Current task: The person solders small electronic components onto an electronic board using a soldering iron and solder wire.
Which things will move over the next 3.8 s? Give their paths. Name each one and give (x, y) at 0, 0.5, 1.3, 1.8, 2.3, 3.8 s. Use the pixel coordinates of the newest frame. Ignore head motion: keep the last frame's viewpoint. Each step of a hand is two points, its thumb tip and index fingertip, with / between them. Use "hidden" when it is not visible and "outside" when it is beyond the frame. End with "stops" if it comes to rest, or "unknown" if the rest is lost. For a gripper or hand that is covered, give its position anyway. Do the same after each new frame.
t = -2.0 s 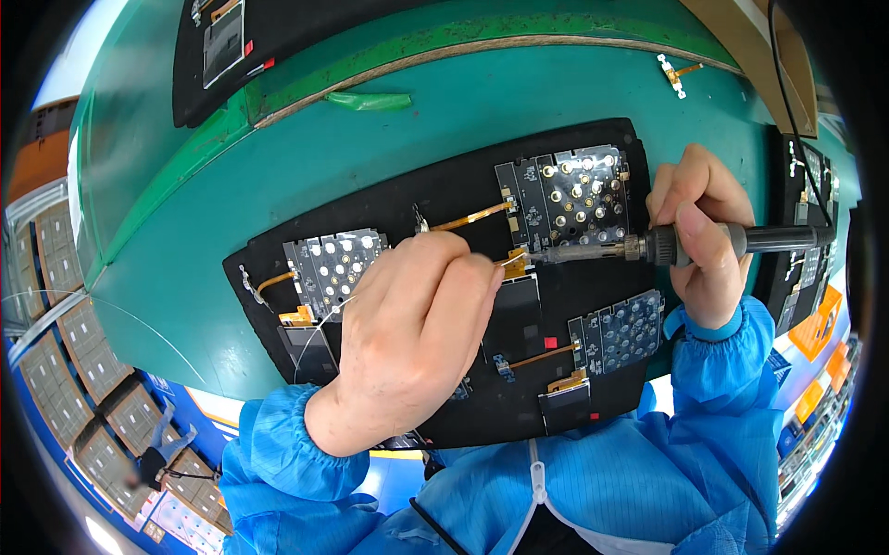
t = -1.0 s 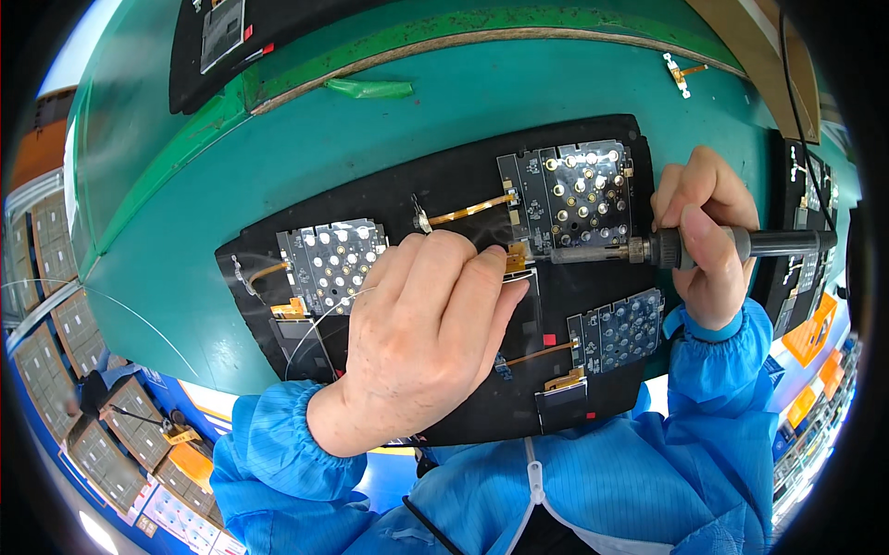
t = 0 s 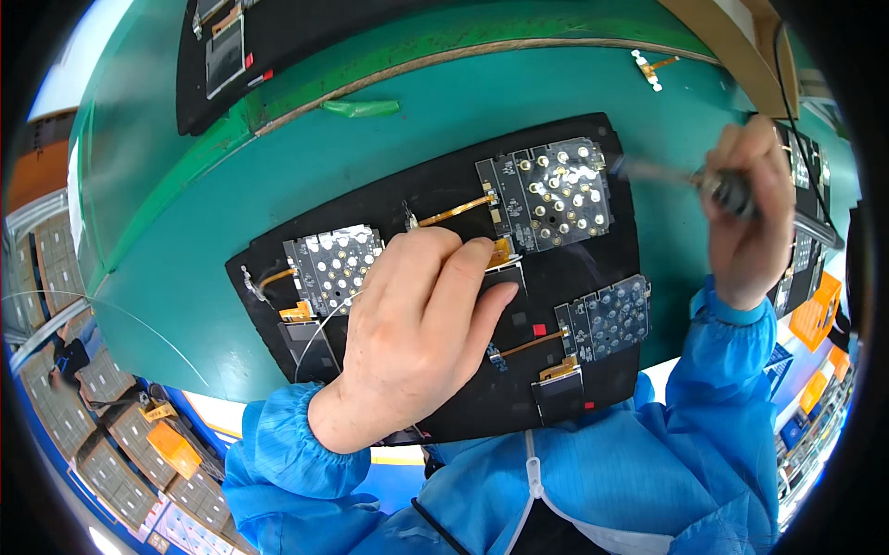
soldering iron: (725, 190) (799, 202) (687, 305) stops
thin solder wire: (331, 314) (286, 416) (374, 406) (378, 399) (381, 396) (382, 368)
left hand: (477, 287)/(481, 251) (407, 355)/(405, 356) (501, 355)/(506, 361) (516, 344)/(522, 348) (530, 342)/(537, 340) (534, 333)/(536, 330)
right hand: (764, 166)/(739, 166) (828, 212)/(811, 185) (703, 285)/(692, 280) (695, 288)/(687, 283) (697, 291)/(691, 284) (702, 291)/(696, 283)

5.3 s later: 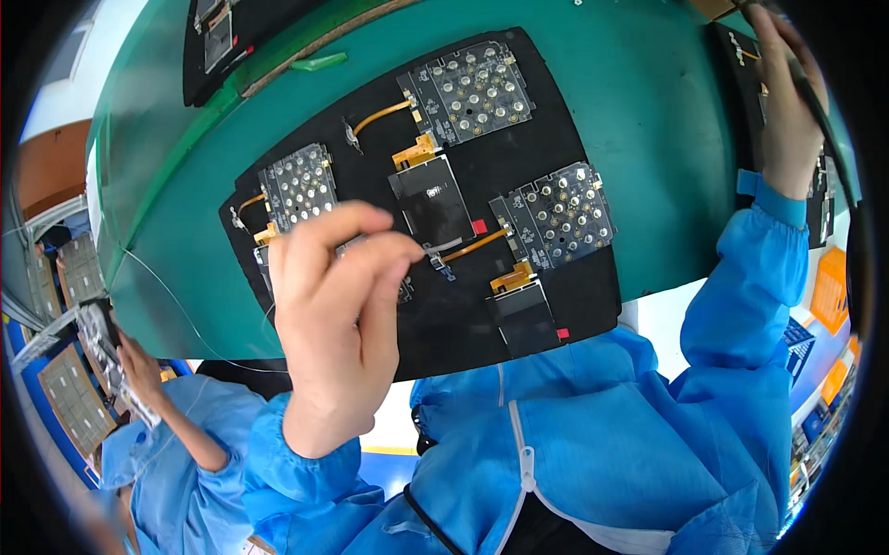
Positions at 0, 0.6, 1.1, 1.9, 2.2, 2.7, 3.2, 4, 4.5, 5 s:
soldering iron: (785, 62) (659, 229) (654, 226) (597, 185) (660, 215) (638, 165) (618, 153) (665, 224) (652, 236) (642, 234)
thin solder wire: (267, 316) (307, 332) (316, 331) (347, 337) (305, 345) (347, 335) (344, 323) (305, 332) (314, 327) (322, 317)
left hand: (394, 264)/(402, 254) (448, 295)/(448, 294) (462, 303)/(463, 291) (488, 325)/(513, 268) (422, 312)/(421, 311) (489, 322)/(519, 270) (488, 325)/(522, 272) (434, 309)/(429, 300) (450, 297)/(444, 287) (468, 281)/(468, 281)

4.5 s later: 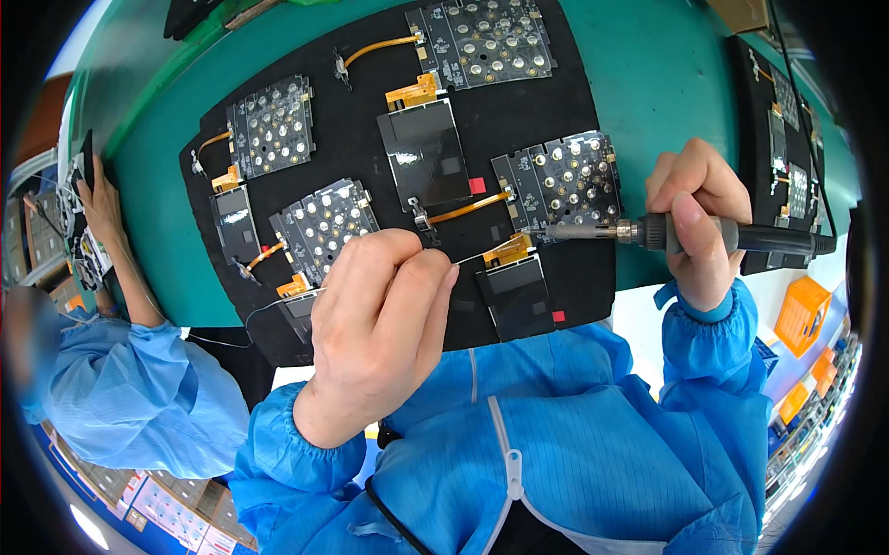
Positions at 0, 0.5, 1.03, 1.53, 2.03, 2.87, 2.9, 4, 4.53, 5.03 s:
soldering iron: (667, 232) (657, 228) (659, 232) (665, 230) (659, 235) (799, 98) (792, 104) hidden (663, 237) (666, 236)
thin solder wire: (282, 300) (292, 288) (304, 283) (309, 278) (309, 281) (270, 303) (269, 301) (310, 283) stops
left hand: (439, 275)/(437, 263) (460, 259)/(464, 258) (492, 269)/(491, 240) (496, 267)/(498, 241) (492, 268)/(495, 244) (445, 275)/(440, 271) (444, 277)/(439, 273) (491, 276)/(486, 247) (501, 280)/(499, 244) (501, 277)/(500, 242)
right hand: (677, 208)/(672, 213) (670, 203)/(667, 207) (675, 208)/(670, 213) (684, 205)/(676, 207) (677, 210)/(671, 211) (807, 87)/(795, 86) (807, 101)/(790, 101) unknown

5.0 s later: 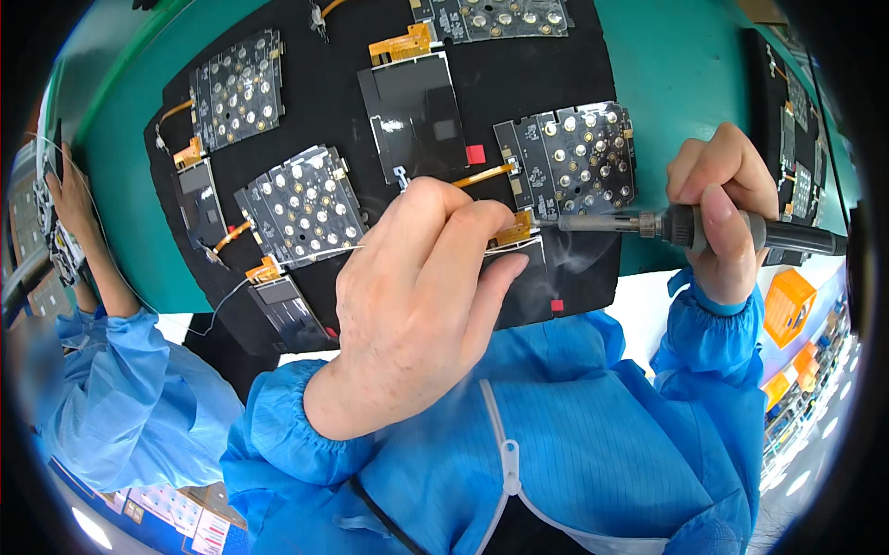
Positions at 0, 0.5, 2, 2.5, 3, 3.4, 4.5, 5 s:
soldering iron: (683, 226) (681, 225) hidden (705, 221) (688, 226) (692, 217) (693, 223) (706, 125)
thin solder wire: (285, 264) (285, 261) (278, 269) (290, 263) (293, 267) (303, 258) (315, 243) (68, 208)
left hand: (495, 259)/(496, 221) (491, 257)/(488, 220) (444, 250)/(449, 245) (473, 247)/(482, 240) (483, 249)/(491, 234) (495, 240)/(504, 227) (508, 240)/(515, 214) (128, 302)/(127, 292)

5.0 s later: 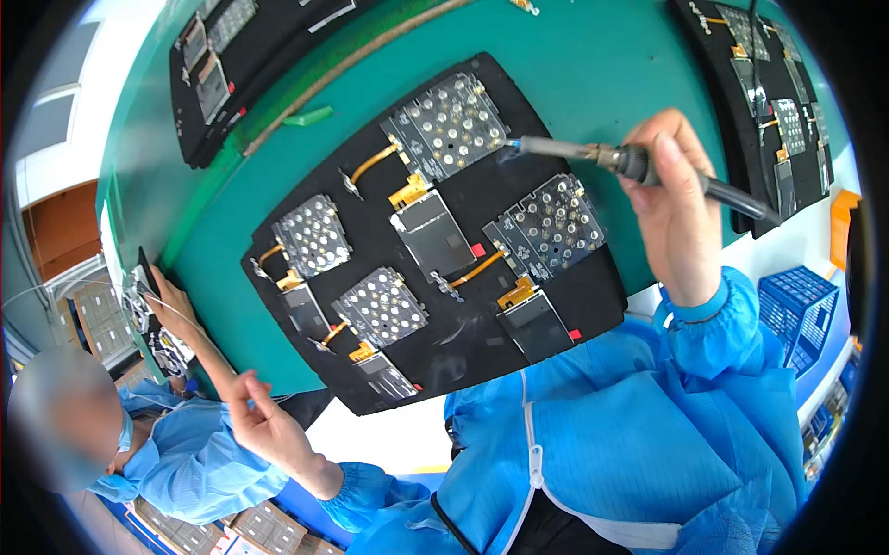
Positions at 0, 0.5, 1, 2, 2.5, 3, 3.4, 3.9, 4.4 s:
soldering iron: (636, 162) (606, 176) (663, 146) hidden hidden outside outside outside outside
thin solder wire: (187, 322) (236, 393) (208, 394) (189, 269) (242, 349) (248, 266) (240, 255) (213, 239) (205, 394)
black foam tray with four circuit boards: (424, 257) (411, 241) (410, 285) (810, 127) (797, 134) stops
black foam tray with four circuit boards: (257, 42) (257, 42) (257, 42) (257, 42) (257, 42) (257, 42) (232, 9) (208, 11) (131, 250)
left hand: (249, 383)/(246, 376) (323, 366)/(317, 354) (320, 361)/(310, 316) (745, 131)/(734, 111) (71, 254)/(55, 245) (184, 162)/(197, 156) (196, 136)/(203, 132) (166, 137)/(171, 120) (150, 360)/(137, 334)
right hand: (662, 133)/(649, 154) (628, 143)/(624, 173) (698, 111)/(677, 143) unknown

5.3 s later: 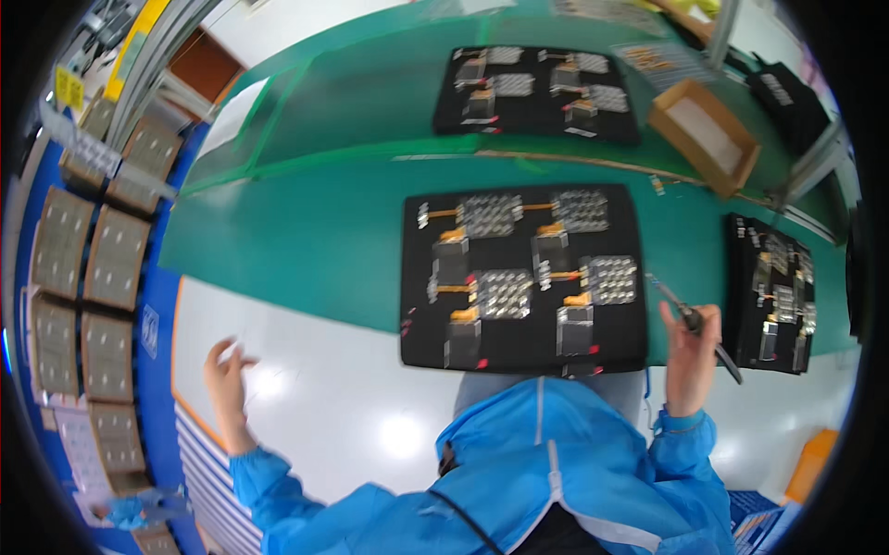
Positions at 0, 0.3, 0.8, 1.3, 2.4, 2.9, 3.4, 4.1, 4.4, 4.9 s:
soldering iron: (690, 319) (658, 292) (721, 303) (704, 300) (523, 217) (529, 193) stops
thin solder wire: hidden hidden (242, 276) (282, 300) (278, 245) (316, 233) (323, 229) (331, 224) (332, 211) (321, 198)
left hand: (242, 350)/(240, 342) (352, 318)/(357, 309) (388, 306)/(392, 289) (400, 299)/(403, 286) (375, 203)/(377, 201) (431, 221)/(427, 214) (440, 224)/(436, 216) (451, 220)/(449, 208) (452, 217)/(453, 213) (454, 211)/(451, 210)
right hand: (711, 317)/(690, 324) (675, 285)/(664, 294) (735, 307)/(724, 305) (730, 306)/(708, 302) (513, 202)/(548, 214) (528, 171)/(534, 189) stops

